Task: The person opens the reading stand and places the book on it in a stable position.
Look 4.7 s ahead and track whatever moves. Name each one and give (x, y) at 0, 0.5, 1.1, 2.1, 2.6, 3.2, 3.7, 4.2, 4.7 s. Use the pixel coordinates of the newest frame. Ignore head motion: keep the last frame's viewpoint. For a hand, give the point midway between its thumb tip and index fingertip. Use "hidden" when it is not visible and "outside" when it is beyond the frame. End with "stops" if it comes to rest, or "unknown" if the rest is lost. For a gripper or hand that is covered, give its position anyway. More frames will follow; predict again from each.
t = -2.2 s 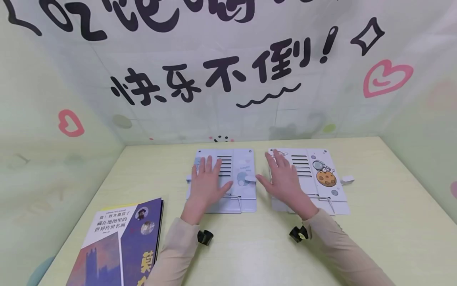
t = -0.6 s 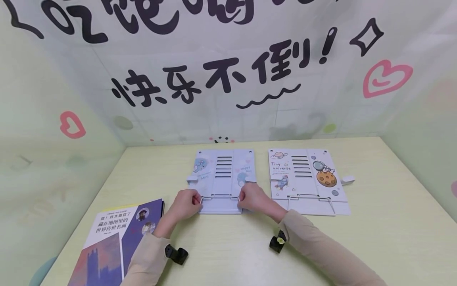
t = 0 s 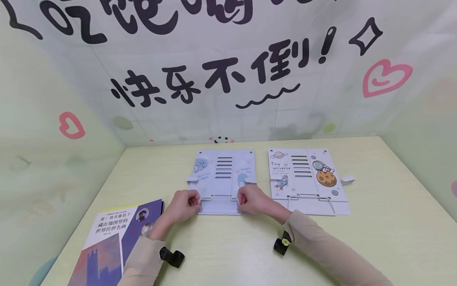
left hand: (193, 207) (191, 211) (190, 213) (184, 168) (189, 166) (188, 165) (184, 160) (180, 159) (176, 162)
right hand: (234, 206) (236, 209) (237, 212) (245, 168) (248, 164) (250, 163) (249, 157) (249, 156) (249, 160)

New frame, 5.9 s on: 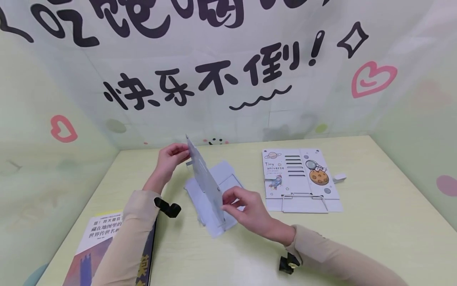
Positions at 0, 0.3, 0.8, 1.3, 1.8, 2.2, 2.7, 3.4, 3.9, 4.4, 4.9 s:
light blue folding reading stand: (209, 191) (205, 191) (201, 192) (200, 193) (200, 192) (199, 192) (198, 194) (199, 194) (204, 194) (210, 191) (217, 189)
left hand: (183, 151) (188, 149) (190, 148) (177, 173) (187, 215) (190, 217) (188, 216) (189, 216) (193, 216) (201, 216) (210, 216)
right hand: (215, 205) (201, 212) (189, 215) (189, 215) (188, 215) (188, 215) (211, 202) (218, 207) (223, 201) (229, 199) (228, 197)

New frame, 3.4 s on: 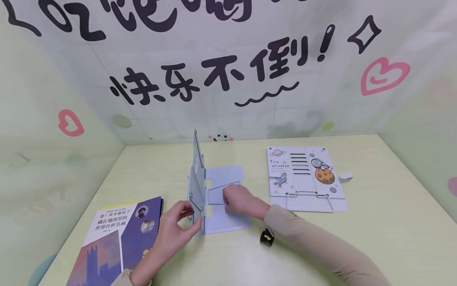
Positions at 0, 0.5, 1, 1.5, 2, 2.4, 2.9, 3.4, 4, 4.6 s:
light blue folding reading stand: (204, 191) (208, 190) (215, 188) (221, 186) stops
left hand: (193, 212) (197, 213) (206, 212) (214, 212) (219, 213) (221, 213) (217, 194) (215, 150) (220, 150) (213, 149)
right hand: (222, 204) (228, 197) (233, 196) (232, 194) (234, 194) (235, 195) (241, 196) (233, 219) (226, 216) (230, 213)

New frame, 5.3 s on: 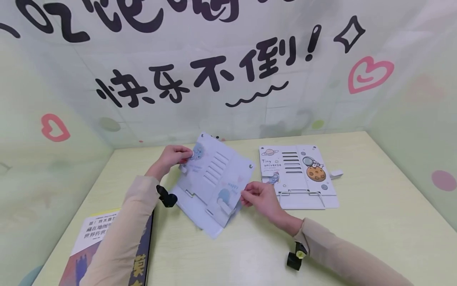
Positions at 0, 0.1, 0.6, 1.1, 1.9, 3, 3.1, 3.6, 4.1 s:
light blue folding reading stand: (212, 184) (212, 182) (211, 178) (211, 175) stops
left hand: (186, 153) (183, 155) (175, 160) (172, 163) (172, 165) (157, 167) (151, 171) (116, 199) (96, 229)
right hand: (235, 194) (237, 190) (240, 174) (240, 164) (239, 160) (237, 158) (232, 162) (198, 189) (173, 221)

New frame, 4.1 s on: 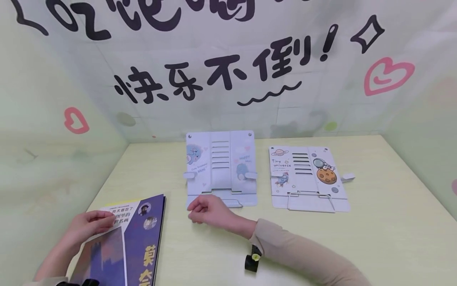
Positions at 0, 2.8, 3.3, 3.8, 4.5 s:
purple Monet art book: (122, 244) (125, 239) (131, 218) (148, 192) (182, 161)
left hand: (110, 219) (93, 219) unknown
right hand: (183, 215) (158, 221) (164, 197) (179, 176) (212, 148)

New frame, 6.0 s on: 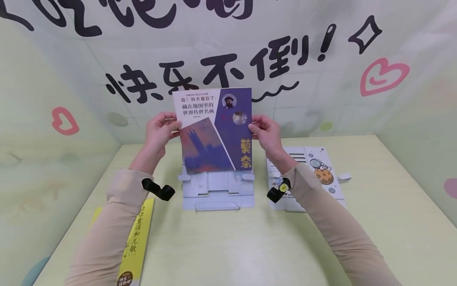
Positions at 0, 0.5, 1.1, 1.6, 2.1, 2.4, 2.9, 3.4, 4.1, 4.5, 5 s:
purple Monet art book: (215, 132) (215, 145) (216, 158) (216, 165) stops
left hand: (175, 121) (177, 131) (178, 144) (178, 150) (175, 147) (186, 145) (218, 151) (247, 163) (277, 189) (281, 194) (282, 198)
right hand: (243, 123) (241, 134) (240, 148) (240, 152) (242, 151) (250, 151) (273, 159) (292, 170) (310, 185) (318, 189) (319, 197)

